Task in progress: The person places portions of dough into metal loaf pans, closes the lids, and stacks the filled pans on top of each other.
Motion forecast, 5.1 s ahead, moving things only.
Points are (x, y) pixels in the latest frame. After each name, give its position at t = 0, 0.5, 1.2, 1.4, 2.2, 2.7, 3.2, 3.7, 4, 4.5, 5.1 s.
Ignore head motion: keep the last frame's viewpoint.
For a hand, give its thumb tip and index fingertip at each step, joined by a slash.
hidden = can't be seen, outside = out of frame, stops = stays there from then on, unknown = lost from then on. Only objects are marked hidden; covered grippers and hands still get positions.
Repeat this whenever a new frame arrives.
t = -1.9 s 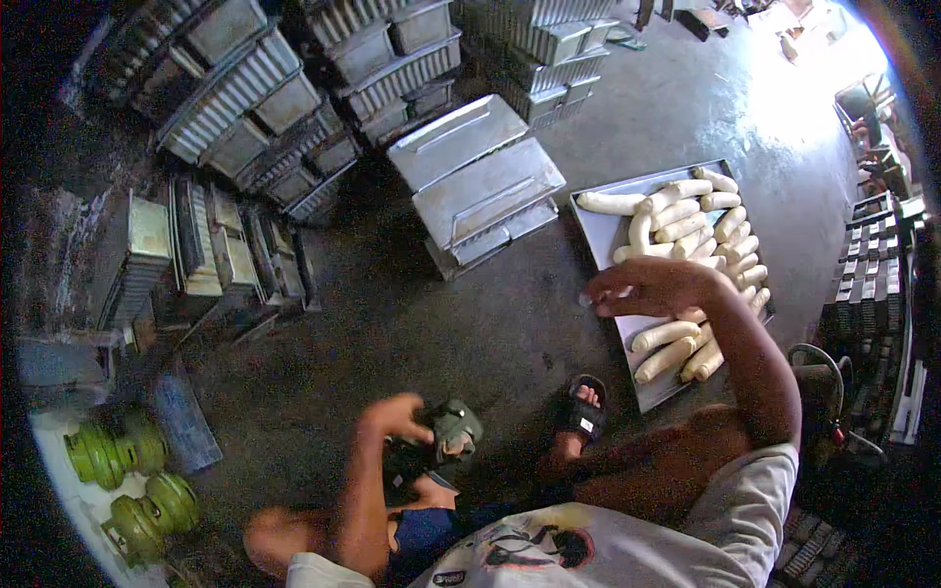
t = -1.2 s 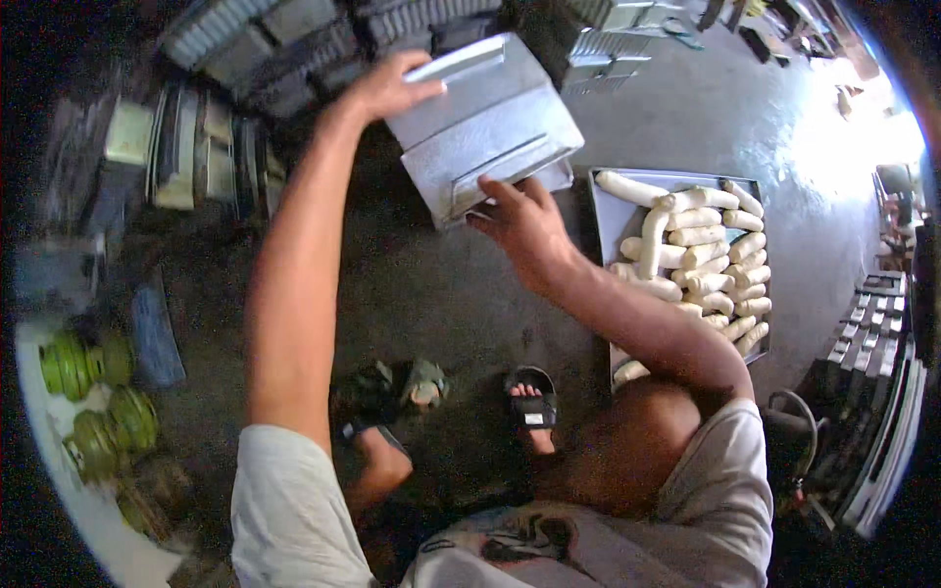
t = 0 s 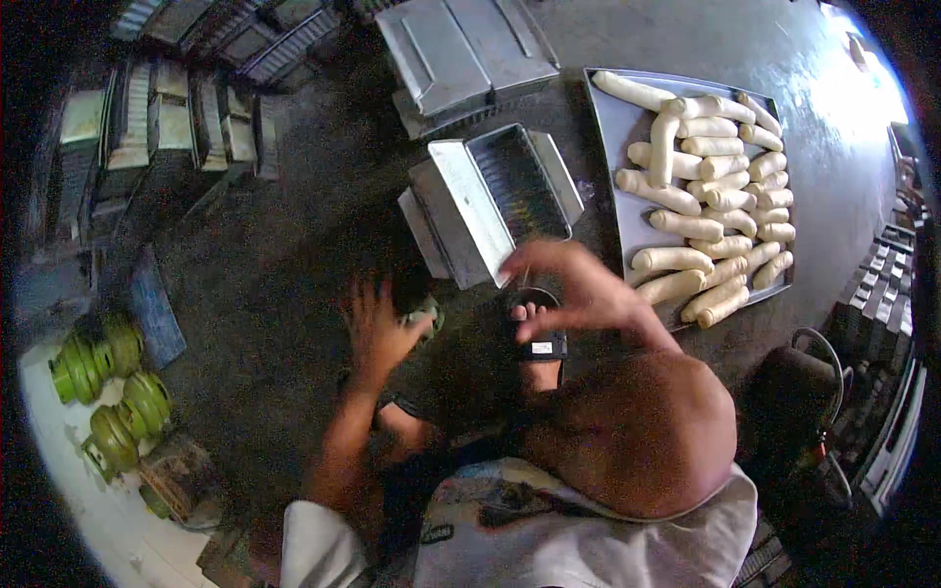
double metal loaf pan with lids: (488, 206) (488, 206) (488, 206) (488, 206) (488, 206) (488, 206) (467, 197) (481, 194) (490, 203) stops
roll of dough: (662, 150) (662, 150) (678, 100) (702, 109) (545, 190) (505, 191) hidden hidden hidden hidden hidden
roll of dough: (632, 91) (632, 91) (632, 91) (632, 91) (632, 91) (632, 91) (632, 91) (632, 91) (632, 91) (660, 75) (552, 183)
camouflage cloth: (419, 320) (462, 348) (463, 325) stops
left hand: (414, 303)/(388, 279) (456, 336)/(433, 315) (530, 274)/(530, 261) (551, 188)/(548, 174) (496, 150)/(477, 98) (489, 145)/(493, 114) (507, 236)/(502, 216) (455, 236)/(444, 205) (480, 226)/(462, 199) (467, 267)/(467, 255) (464, 161)/(483, 168)
right hand: (524, 340)/(505, 272) (570, 257)/(567, 243) (700, 90)/(694, 84) (760, 109)/(740, 91) (623, 268)/(610, 248) (539, 241)/(538, 216) (545, 189)/(550, 182) (543, 204)/(544, 191) (585, 143)/(586, 135) (654, 79)/(669, 78) (618, 201)/(612, 170)

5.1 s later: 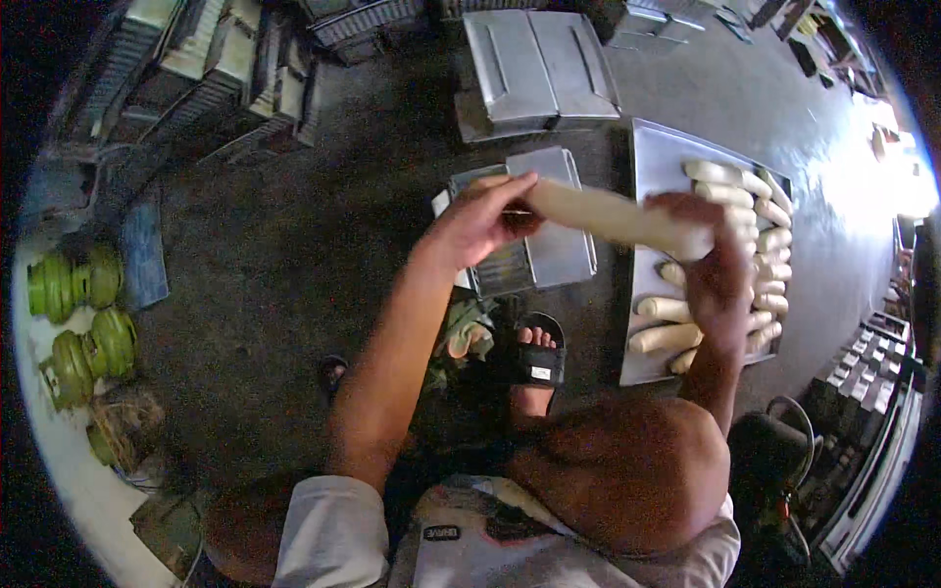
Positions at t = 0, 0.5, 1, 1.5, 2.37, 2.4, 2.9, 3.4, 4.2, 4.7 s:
double metal loaf pan with lids: (526, 238) (526, 238) (526, 238) (536, 216) (278, 273) (269, 284) (278, 270) stops
double metal loaf pan with lids: (540, 66) (540, 66) (540, 66) (540, 66) (540, 66) (540, 66) (517, 72) (518, 231) (559, 224) (559, 224)
roll of dough: (610, 216) (489, 228) (492, 218) hidden hidden hidden hidden hidden hidden hidden
camouflage cloth: (463, 337) (463, 337) (463, 337) (463, 337) (463, 337) (463, 337) (463, 337) (463, 337) (472, 362) (491, 360)
left hand: (525, 178)/(538, 189) (483, 183)/(477, 170) (470, 192)/(461, 172) (489, 245)/(478, 231) (257, 297)/(242, 287) (248, 308)/(233, 298) (495, 85)/(457, 73) (466, 265)/(462, 257) (451, 345)/(453, 328) (487, 363)/(488, 330)
right hand: (667, 244)/(669, 216) (505, 279)/(498, 258) (503, 270)/(502, 257) (504, 267)/(500, 250) (320, 289)/(319, 246) (316, 294)/(313, 249) (567, 97)/(579, 91) (553, 257)/(584, 217) (502, 353)/(495, 341) (654, 202)/(658, 191)

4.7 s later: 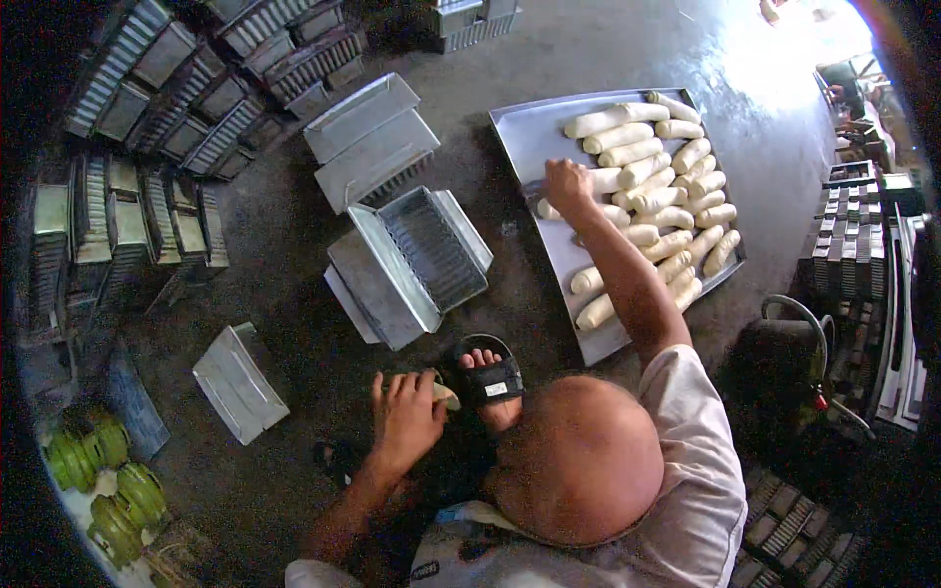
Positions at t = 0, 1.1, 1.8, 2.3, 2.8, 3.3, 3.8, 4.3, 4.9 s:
double metal loaf pan with lids: (407, 266) (407, 266) (407, 266) (384, 266) (393, 264) (392, 269) (401, 257) stops
roll of dough: (600, 179) (481, 237) (423, 238) hidden hidden hidden hidden hidden hidden
roll of dough: (604, 215) (604, 215) (604, 215) (604, 215) (604, 215) (604, 215) (604, 186) (420, 269) (375, 273)
left hand: (441, 401)/(430, 370) (432, 207)/(420, 180) (386, 271)/(384, 280) (448, 309)/(447, 277) (433, 299)/(444, 268) (362, 328)/(368, 324) (312, 325)/(300, 314) (366, 281)/(353, 255) (354, 256)/(347, 259)
right hand: (552, 180)/(553, 168) (559, 296)/(539, 252) (450, 284)/(458, 278) (473, 260)/(465, 225) (456, 254)/(467, 245) (432, 306)/(413, 235) (596, 200)/(603, 170) (491, 294)/(482, 250) (403, 309)/(403, 301)

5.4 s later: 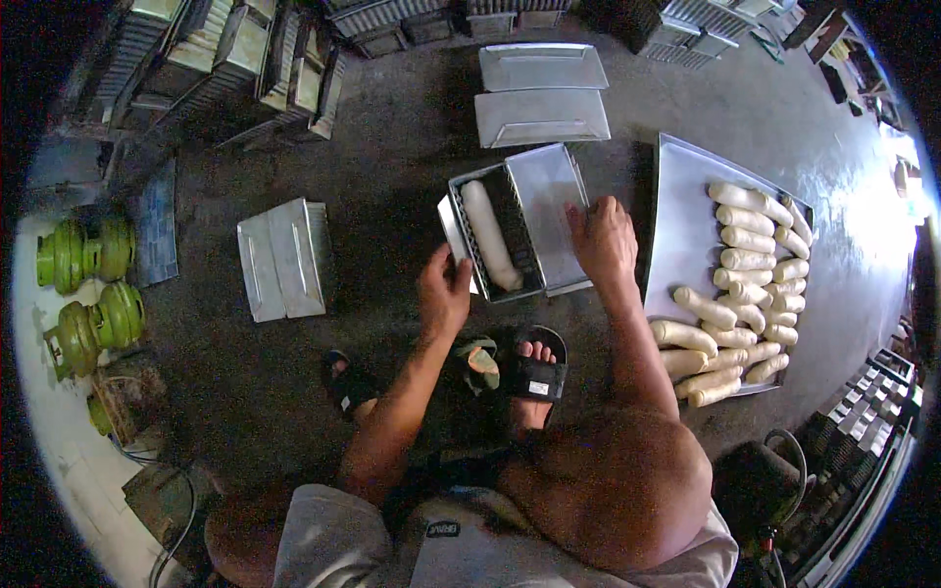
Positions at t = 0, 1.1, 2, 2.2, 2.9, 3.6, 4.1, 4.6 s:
double metal loaf pan with lids: (519, 223) (528, 227) (265, 272) (264, 272) stops
double metal loaf pan with lids: (541, 94) (541, 94) (541, 94) (541, 94) (538, 112) (525, 216) stops
roll of dough: (704, 307) (704, 307) (704, 307) (704, 307) (704, 307) (704, 307) (704, 307) (725, 304)
left hand: (471, 259)/(451, 245) (480, 264)/(462, 246) (285, 312)/(287, 317) (284, 316)/(285, 321) (558, 170)/(541, 176) (461, 249)/(463, 242) (461, 355)/(448, 350) (513, 342)/(509, 325)
right hand: (575, 205)/(598, 205) (491, 281)/(487, 257) (272, 221)/(264, 191) (269, 222)/(263, 198) (560, 99)/(550, 61) (592, 234)/(595, 204) (516, 349)/(513, 338) (708, 311)/(723, 293)

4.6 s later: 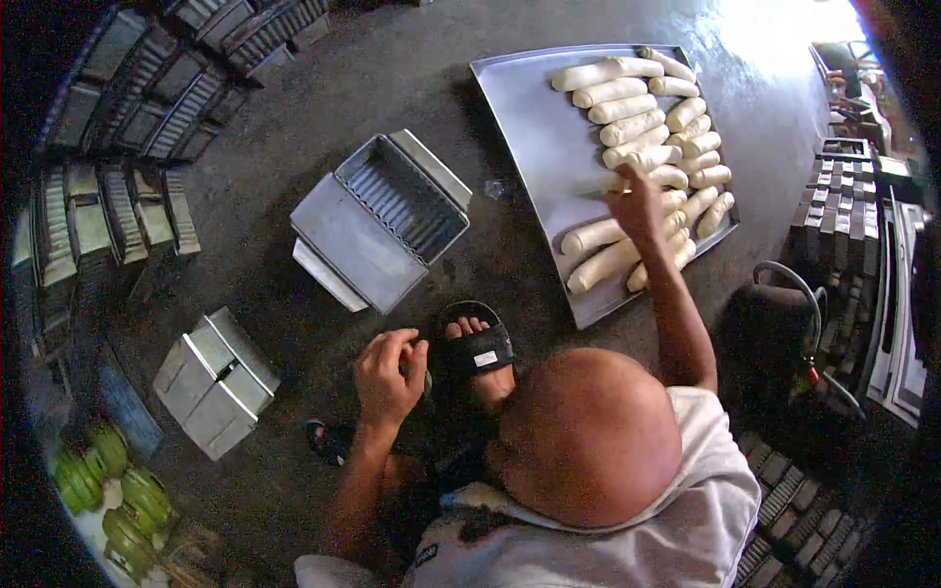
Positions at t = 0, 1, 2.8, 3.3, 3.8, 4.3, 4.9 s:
roll of dough: (615, 182) (391, 204) hidden hidden hidden hidden hidden
roll of dough: (584, 75) (584, 75) (574, 71) (509, 98) (329, 251) (319, 258) (335, 246)
left hand: (419, 341)/(408, 328) (344, 168)/(327, 146) (296, 314)/(278, 303) (388, 256)/(366, 227) (307, 226)/(274, 215) (268, 240)/(248, 232) (296, 219)/(282, 204)
right hand: (605, 197)/(612, 171) (440, 249)/(421, 230) (558, 83)/(564, 80) (591, 84)/(579, 62) (409, 279)/(387, 256) (408, 300)/(389, 284) (399, 287)/(379, 268)

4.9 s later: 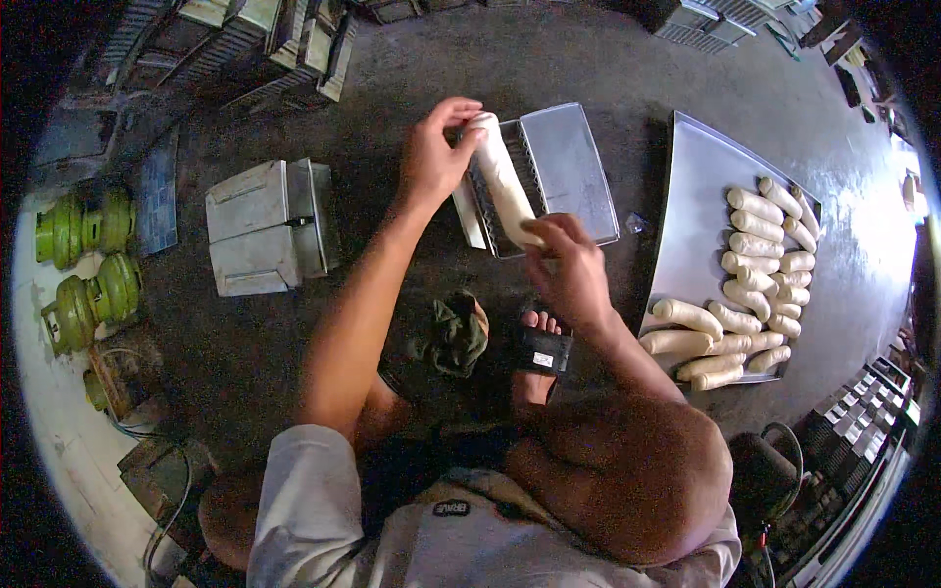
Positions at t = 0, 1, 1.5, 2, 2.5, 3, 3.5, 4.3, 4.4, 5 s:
double metal loaf pan with lids: (538, 179) (528, 180) (546, 182) (442, 186) (221, 232) (237, 205) stops
stack of metal loaf pans: (706, 24) (706, 24) (706, 24) (706, 24) (706, 24) (706, 24) (706, 24) outside outside outside
left hand: (479, 133)/(475, 111) (475, 220)/(462, 210) (503, 218)/(477, 214) (408, 240)/(361, 212) (189, 256)/(179, 244) (501, 105)/(497, 88) (612, 16)/(597, 26) outside outside (528, 21)/(530, 23)
right hand: (534, 253)/(531, 226) (590, 166)/(609, 174) (526, 231)/(524, 214) (512, 213)/(523, 180) (253, 266)/(260, 225) (660, 124)/(651, 120) (723, 48)/(704, 55) (686, 51)/(691, 50) (687, 53)/(686, 50) (702, 62)/(655, 62)

